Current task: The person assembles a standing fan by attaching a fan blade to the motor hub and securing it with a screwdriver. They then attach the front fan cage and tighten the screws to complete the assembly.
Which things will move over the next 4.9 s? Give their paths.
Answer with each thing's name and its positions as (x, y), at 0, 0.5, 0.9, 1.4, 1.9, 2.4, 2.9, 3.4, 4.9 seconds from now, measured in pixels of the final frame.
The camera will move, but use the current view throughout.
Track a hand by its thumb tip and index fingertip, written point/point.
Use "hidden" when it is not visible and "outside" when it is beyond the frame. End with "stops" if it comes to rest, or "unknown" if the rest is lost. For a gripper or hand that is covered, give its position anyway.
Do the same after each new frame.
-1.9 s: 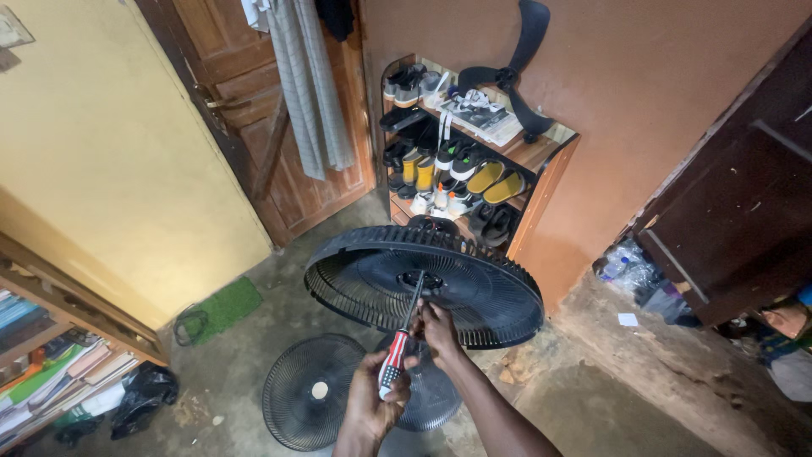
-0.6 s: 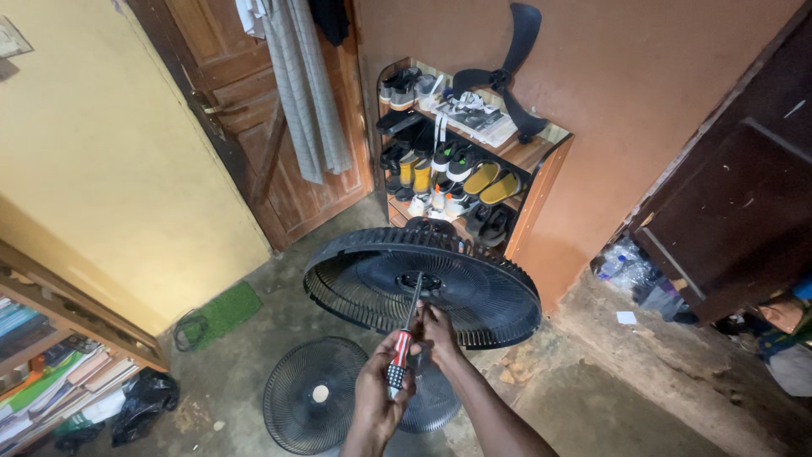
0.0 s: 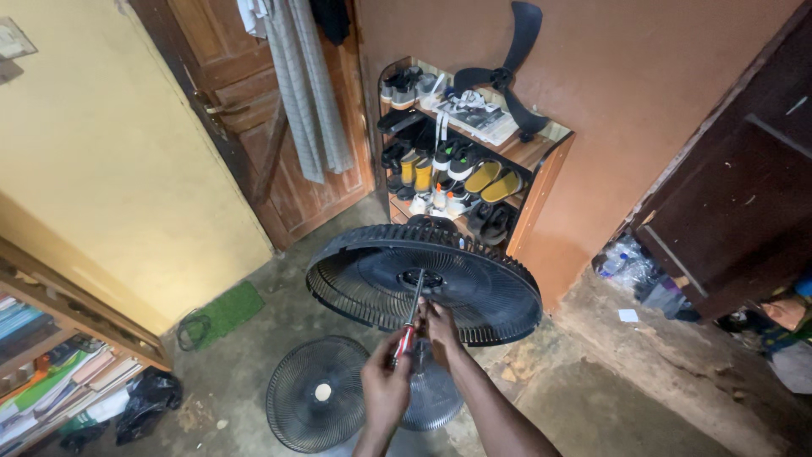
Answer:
screwdriver with stars-and-stripes handle: (409, 331) (407, 333) (411, 330) (417, 351) (369, 381) (363, 378) (425, 393) (553, 380) (562, 220)
left hand: (407, 352)/(406, 329) (389, 346)/(409, 332) (405, 349)/(396, 323) (409, 382)/(409, 357) (380, 415)/(381, 397) (369, 416)/(373, 401) (430, 420)/(433, 411) (562, 408)/(564, 405) (592, 242)/(582, 230)
right hand: (421, 298)/(418, 313) (421, 298)/(418, 312) (420, 301)/(419, 316) (422, 299)/(417, 314) (424, 307)/(420, 320) (431, 310)/(423, 324) (478, 387)/(461, 390) (589, 397)/(568, 399) (537, 157)/(538, 159)

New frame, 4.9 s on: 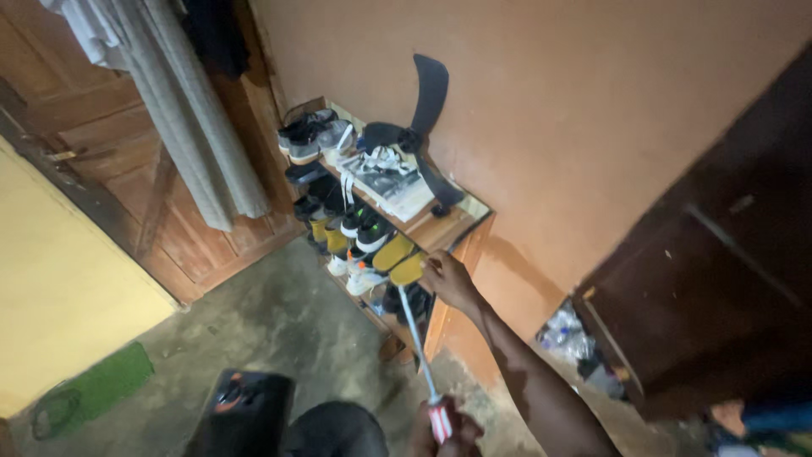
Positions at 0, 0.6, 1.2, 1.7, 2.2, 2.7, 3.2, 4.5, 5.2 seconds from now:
screwdriver with stars-and-stripes handle: (428, 378) (427, 340) (426, 309) (479, 369) outside outside outside outside outside
black three-blade fan propeller: (410, 140) (400, 132) (427, 119) (528, 325) outside outside outside outside outside
right hand: (423, 266)/(429, 264) (433, 177)/(436, 175) (461, 187)/(462, 186) (509, 445)/(521, 433) outside outside outside outside outside

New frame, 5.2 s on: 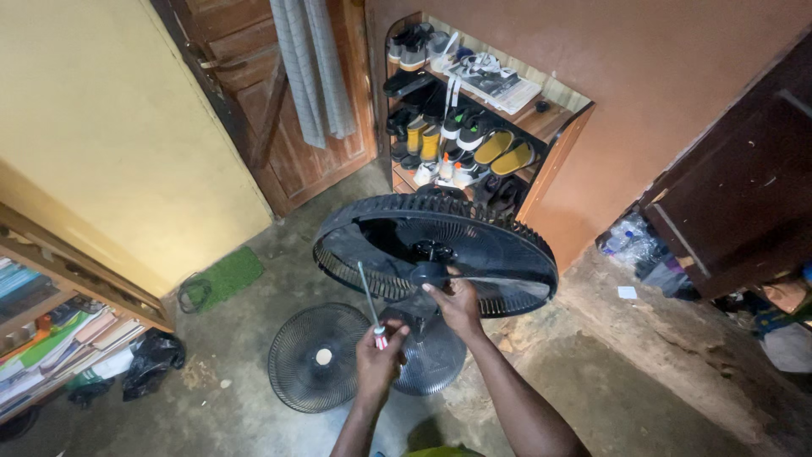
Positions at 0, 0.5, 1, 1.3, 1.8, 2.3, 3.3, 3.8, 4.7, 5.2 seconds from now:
screwdriver with stars-and-stripes handle: (374, 317) (396, 297) (395, 302) (394, 303) (396, 300) (393, 294) (388, 296) (391, 298) (396, 301) (390, 305)
black three-blade fan propeller: (431, 275) (430, 290) (429, 299) (429, 297) (430, 295) (424, 301) stops
left hand: (404, 332)/(401, 329) (425, 308)/(398, 283) (427, 313)/(409, 297) (427, 313)/(410, 297) (423, 315)/(409, 293) (423, 302)/(410, 302) (419, 301)/(410, 304) (424, 306)/(413, 309) (431, 310)/(417, 313) (420, 313)/(411, 312)
right hand: (426, 288)/(431, 273) (429, 303)/(434, 285) (431, 310)/(431, 295) (429, 309)/(433, 289) (427, 305)/(436, 282) (428, 309)/(432, 292) (431, 312)/(429, 292) (429, 315)/(429, 289) (430, 314)/(431, 293) (428, 316)/(431, 297)

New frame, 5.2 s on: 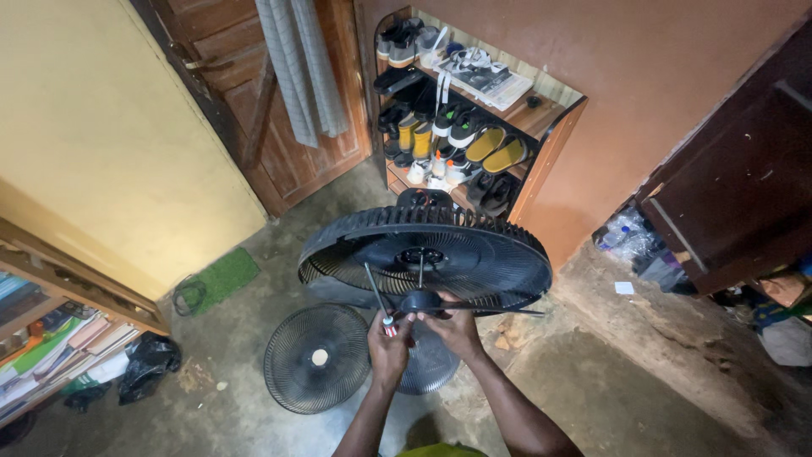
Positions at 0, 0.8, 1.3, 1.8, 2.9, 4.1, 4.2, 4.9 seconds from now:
screwdriver with stars-and-stripes handle: (382, 307) (385, 304) (388, 298) (371, 301) (370, 297) (370, 298) (375, 291) (377, 286)
black three-blade fan propeller: (420, 303) (422, 303) (431, 300) (414, 305) (416, 297) (416, 294) (418, 289) (420, 287)
left hand: (412, 315)/(403, 313) (426, 311)/(409, 316) (421, 301)/(412, 314) (403, 305)/(403, 311) (406, 298)/(400, 309) (405, 295)/(401, 305) (409, 289)/(402, 302) (411, 296)/(407, 300)
right hand: (421, 317)/(423, 297) (426, 317)/(425, 293) (454, 304)/(434, 281) (419, 271)/(415, 272) (416, 272)/(412, 273) (415, 273)/(412, 274) (417, 273)/(415, 272) (440, 301)/(441, 290)

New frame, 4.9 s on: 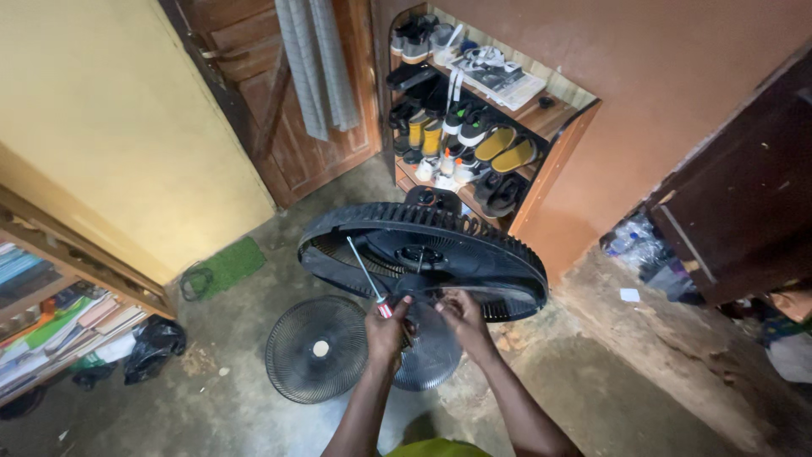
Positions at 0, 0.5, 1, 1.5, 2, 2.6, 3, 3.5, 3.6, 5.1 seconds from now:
screwdriver with stars-and-stripes handle: (374, 287) (378, 289) (386, 287) (425, 321) (485, 369) (479, 389) (464, 380) (463, 380) (463, 381) (481, 382)
left hand: (407, 299)/(403, 302) (400, 300)/(398, 303) (402, 300)/(393, 283) (416, 345)/(408, 313) (411, 334)/(401, 280) (419, 392)/(420, 385) (402, 384)/(408, 383) (403, 361)/(409, 360) (407, 343)/(413, 344) (411, 285)/(425, 294)
right hand: (437, 305)/(439, 294) (426, 288)/(441, 273) (426, 290)/(440, 280) (430, 334)/(428, 322) (468, 373)/(460, 365) (465, 395)/(459, 388) (449, 386)/(445, 377) (447, 385)/(443, 376) (448, 384)/(442, 378) (467, 387)/(460, 378)

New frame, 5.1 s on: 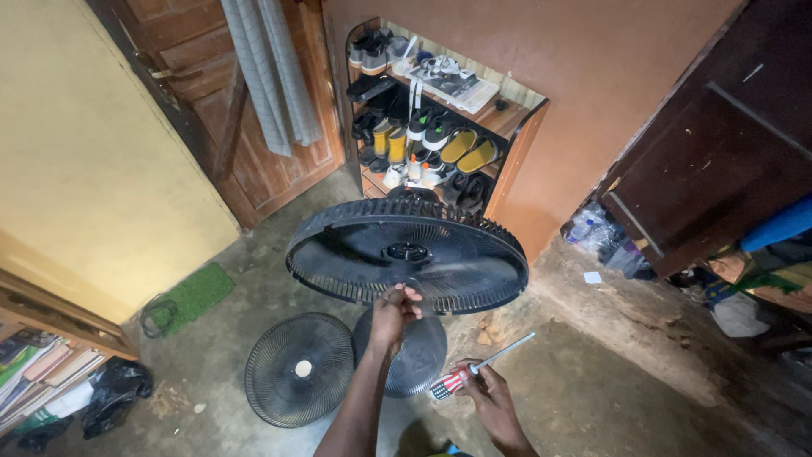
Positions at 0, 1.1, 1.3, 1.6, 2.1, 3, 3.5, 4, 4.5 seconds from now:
screwdriver with stars-and-stripes handle: (477, 368) (478, 369) (477, 367) (479, 369) (477, 373) (476, 377) (477, 376) (477, 378) (482, 391)
left hand: (399, 285)/(413, 291) (410, 285)/(420, 302) (418, 285)/(409, 266) (372, 300)/(359, 263) (398, 329)/(404, 334) (398, 285)/(409, 295) stops
right hand: (465, 375)/(456, 367) (464, 374)/(457, 366) (464, 372)/(456, 367) (466, 375)/(459, 368) (464, 380)/(457, 372) (463, 382)/(456, 374) (463, 383)/(458, 375) (464, 385)/(459, 377) (468, 400)/(464, 389)

